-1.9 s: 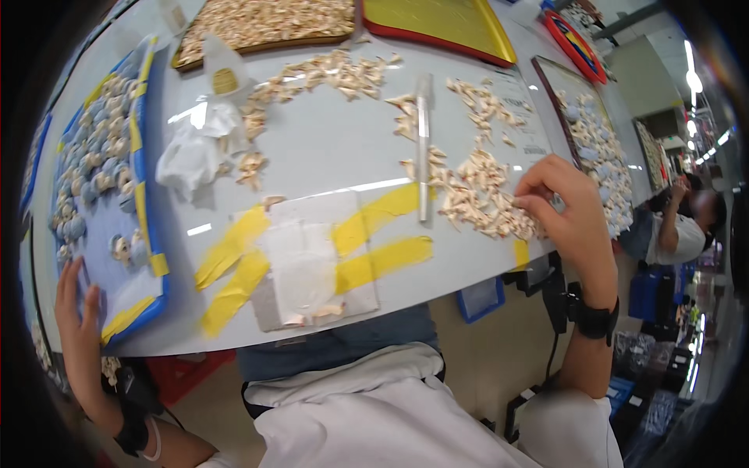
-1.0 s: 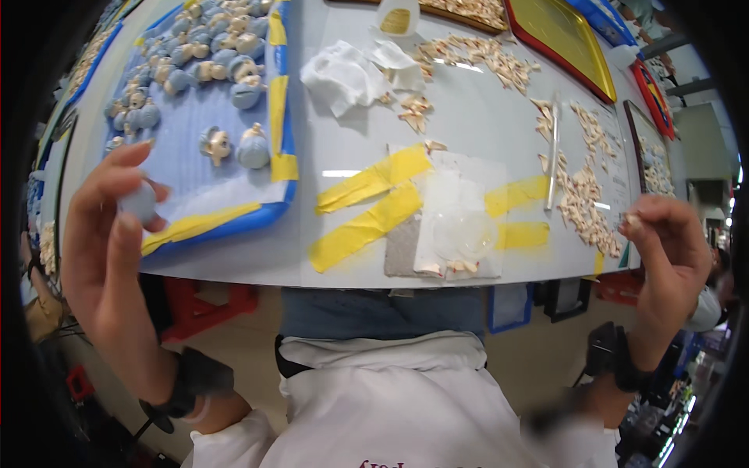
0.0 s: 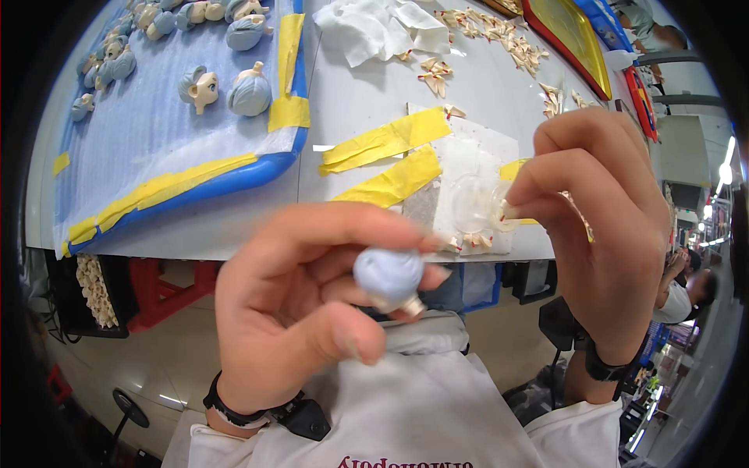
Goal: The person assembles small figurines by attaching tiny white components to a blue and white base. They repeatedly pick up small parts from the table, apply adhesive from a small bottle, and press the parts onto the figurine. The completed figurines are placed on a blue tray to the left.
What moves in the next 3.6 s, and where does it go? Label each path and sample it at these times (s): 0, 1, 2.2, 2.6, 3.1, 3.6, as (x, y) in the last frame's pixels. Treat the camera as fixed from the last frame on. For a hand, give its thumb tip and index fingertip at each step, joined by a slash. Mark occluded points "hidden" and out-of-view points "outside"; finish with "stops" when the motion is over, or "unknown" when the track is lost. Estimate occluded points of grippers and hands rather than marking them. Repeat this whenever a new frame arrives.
blue-haired figurine head: (389, 278) (514, 298) (478, 339) (397, 297) (345, 275) (392, 313)
tiny cream ear piece with red tip: (503, 212) (579, 311) (504, 347) (420, 318) (359, 294) (406, 330)
left hand: (375, 314)/(375, 217) (545, 341)/(508, 247) (480, 353)/(494, 309) (446, 377)/(391, 260) (364, 316)/(336, 237) (406, 346)/(413, 284)
right hand: (529, 196)/(547, 190) (582, 305)/(591, 294) (490, 321)/(535, 324) (562, 112)/(566, 91) (484, 83)/(493, 70) (516, 91)/(516, 83)

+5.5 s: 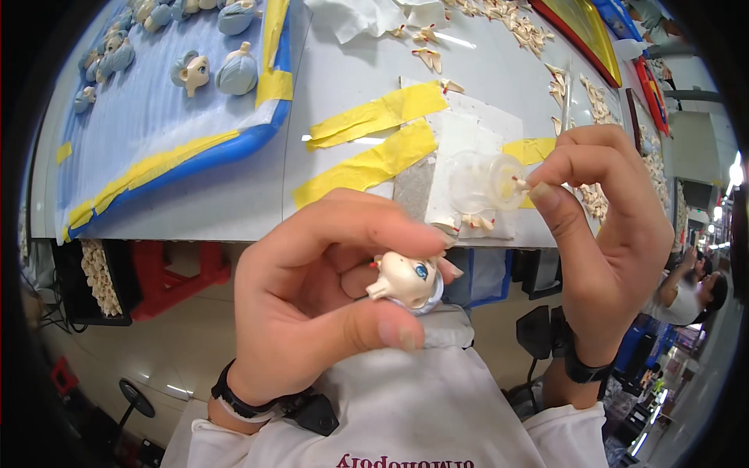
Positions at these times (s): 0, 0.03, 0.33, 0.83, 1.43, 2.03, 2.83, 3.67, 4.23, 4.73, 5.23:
blue-haired figurine head: (408, 282) (413, 284) (443, 304) (452, 310) (653, 223) hidden hidden hidden hidden hidden hidden
blue-haired figurine head: (191, 73) (191, 73) (191, 73) (191, 73) (191, 73) (191, 73) (150, 87) (301, 245) (387, 305) (449, 328) (465, 312)
tiny cream ear piece with red tip: (378, 262) (381, 263) (404, 297) (421, 322) hidden hidden hidden hidden hidden hidden hidden
tiny cream ear piece with red tip: (521, 185) (527, 183) (524, 309) (478, 307) hidden hidden hidden hidden hidden hidden hidden
tiny cream ear piece with red tip: hidden hidden hidden hidden hidden hidden (636, 193) (513, 208) (551, 179) (618, 254) (513, 352)
left hand: (440, 353)/(409, 228) (446, 352)/(412, 222) (490, 380)/(420, 232) (471, 411)/(419, 265) (423, 282)/(368, 184) (122, 85)/(130, 40) (121, 107)/(123, 92) (305, 291)/(280, 202) (421, 373)/(387, 281) (465, 378)/(464, 302) (477, 359)/(476, 279)
right hand: (552, 193)/(562, 182) (554, 193)/(565, 182) (542, 306)/(557, 287) (481, 300)/(506, 301) (649, 229)/(650, 202) (640, 204)/(646, 184) (640, 203)/(644, 192) (538, 201)/(547, 176) (565, 187)/(582, 169) (634, 261)/(629, 239) (496, 378)/(542, 332)

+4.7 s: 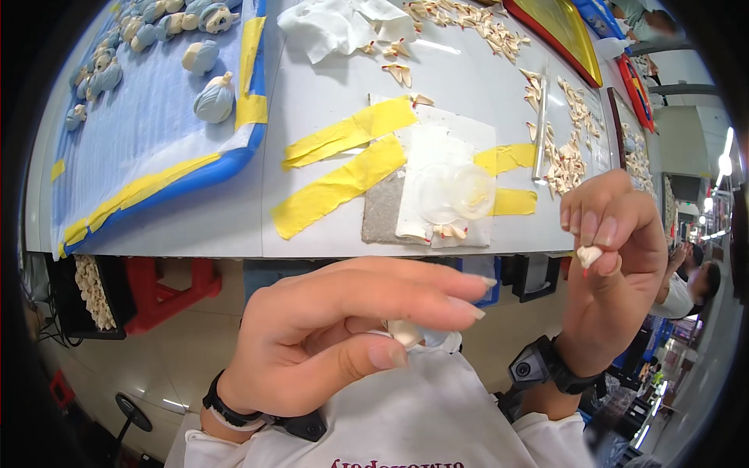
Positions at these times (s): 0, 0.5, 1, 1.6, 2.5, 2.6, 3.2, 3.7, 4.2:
blue-haired figurine head: (419, 335) (438, 319) hidden hidden (335, 288) (334, 296) (374, 297) (367, 282) (388, 266)
tiny cream ear piece with red tip: (589, 255) (482, 356) (444, 347) (425, 322) (356, 302) (353, 307) (385, 313) (379, 296) (399, 282)
tiny cream ear piece with red tip: hidden hidden hidden hidden (487, 102) (500, 108) (563, 190) (491, 197) (487, 198)
left hand: (437, 381)/(430, 309) (449, 364)/(442, 287) (428, 343)/(437, 303) (424, 335)/(408, 265) (391, 345)/(338, 247) (389, 350)/(337, 261) (394, 333)/(375, 264) (393, 327)/(364, 246) (413, 327)/(383, 216)
right hand: (602, 262)/(602, 239) (466, 381)/(512, 336) (457, 322)/(476, 343) (593, 198)/(611, 178) (506, 97)/(509, 89) (517, 103)/(522, 98) (575, 189)/(584, 173) (514, 202)/(524, 187) (505, 207)/(523, 194)

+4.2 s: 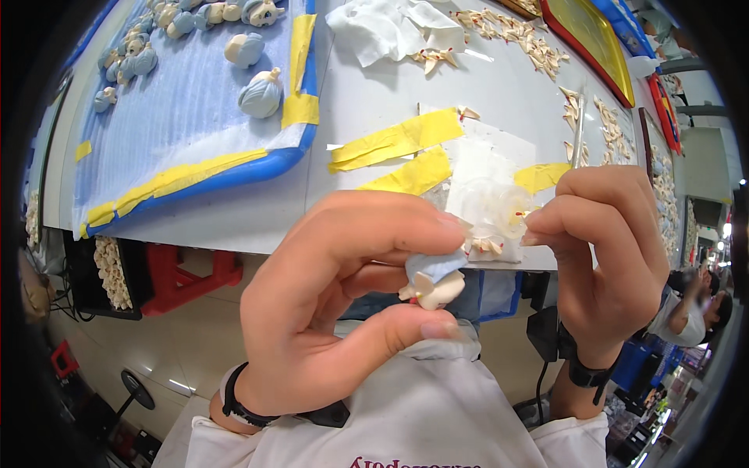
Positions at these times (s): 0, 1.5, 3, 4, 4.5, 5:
blue-haired figurine head: (434, 278) (459, 352) (646, 262) hidden hidden hidden
blue-haired figurine head: (245, 49) (245, 49) (245, 49) (293, 30) (192, 90) (392, 178)
tiny cream ear piece with red tip: (440, 294) (421, 353) hidden hidden hidden hidden
tiny cream ear piece with red tip: (525, 216) (539, 372) hidden hidden hidden hidden
left hand: (448, 337)/(431, 228) (464, 412)/(450, 302) (458, 350)/(443, 294) (249, 113)/(269, 64) (220, 127)/(202, 92) (334, 246)/(295, 148)
right hand: (541, 226)/(560, 216) (542, 402)/(557, 358) (644, 267)/(654, 241) (622, 201)/(625, 194) (642, 215)/(643, 203) (664, 239)/(660, 235)

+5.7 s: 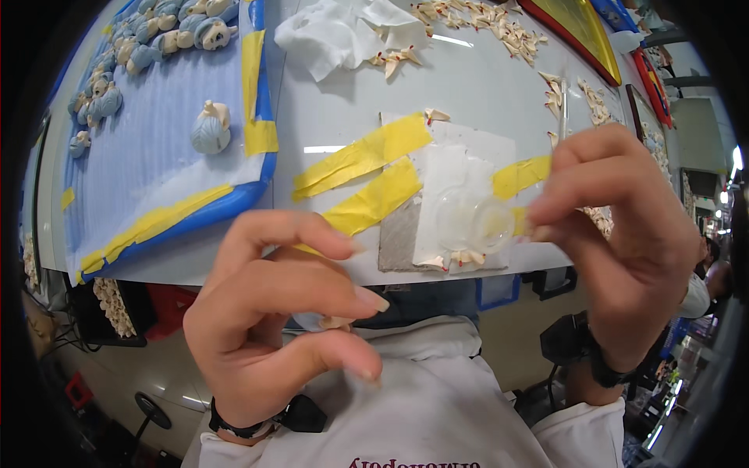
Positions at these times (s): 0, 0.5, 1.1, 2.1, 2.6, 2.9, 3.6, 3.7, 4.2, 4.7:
blue-haired figurine head: (322, 319) (338, 309) (369, 337) (390, 337) (383, 336) (389, 333) (405, 336) (417, 345) (438, 366) (310, 331)
tiny cream ear piece with red tip: (528, 230) (499, 236) (497, 239) (511, 212) (508, 212) (499, 206) (496, 366) (461, 379) (447, 365) (346, 345)
left hand: (391, 363)/(306, 254) (378, 360)/(343, 283) (376, 353)/(376, 312) (386, 353)/(388, 313) (386, 356)/(381, 313) (390, 354)/(380, 305) (424, 401)/(403, 306) (433, 396)/(415, 316) (438, 382)/(424, 338) (360, 353)/(326, 294)
right hand: (549, 221)/(554, 196) (517, 233)/(527, 209) (526, 236)/(528, 210) (535, 201)/(553, 191) (531, 195)/(547, 184) (521, 186)/(537, 179) (497, 353)/(529, 340) (478, 357)/(501, 351) (484, 335)/(464, 348) outside

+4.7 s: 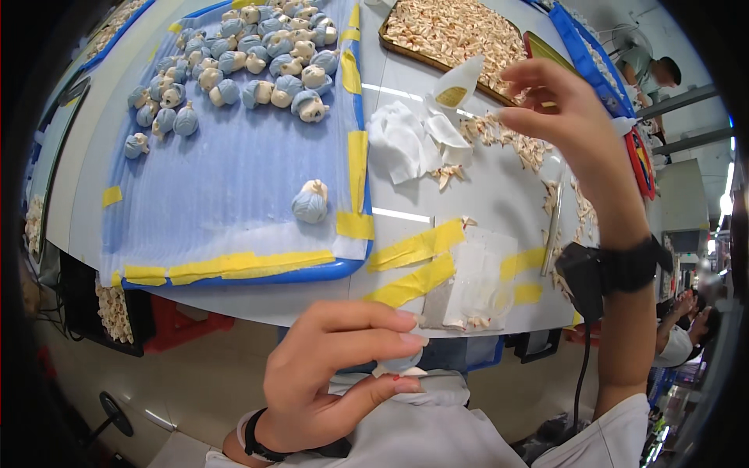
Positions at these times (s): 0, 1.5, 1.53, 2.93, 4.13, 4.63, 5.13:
blue-haired figurine head: (400, 360) (392, 359) (392, 358) (364, 346) (429, 371) (405, 365) (412, 355)
small translucent glue bottle: (456, 85) (565, 307) (565, 308) (480, 86) (505, 112) stops
tiny cream ear piece with red tip: (411, 373) (401, 371) (401, 371) (352, 362) hidden hidden hidden
tiny cream ear piece with red tip: hidden hidden hidden hidden hidden (583, 243) (586, 322)
left hand: (413, 381)/(407, 338) (414, 391)/(382, 335) (413, 389)/(381, 335) (398, 391)/(361, 324) (443, 396)/(437, 368) (421, 388)/(404, 361) (433, 398)/(388, 332)
right hand: (507, 115)/(511, 86) (562, 315)/(573, 277) (562, 317)/(573, 279) (474, 98)/(472, 56) (573, 260)/(576, 252) (593, 251)/(592, 242) (584, 327)/(590, 313)

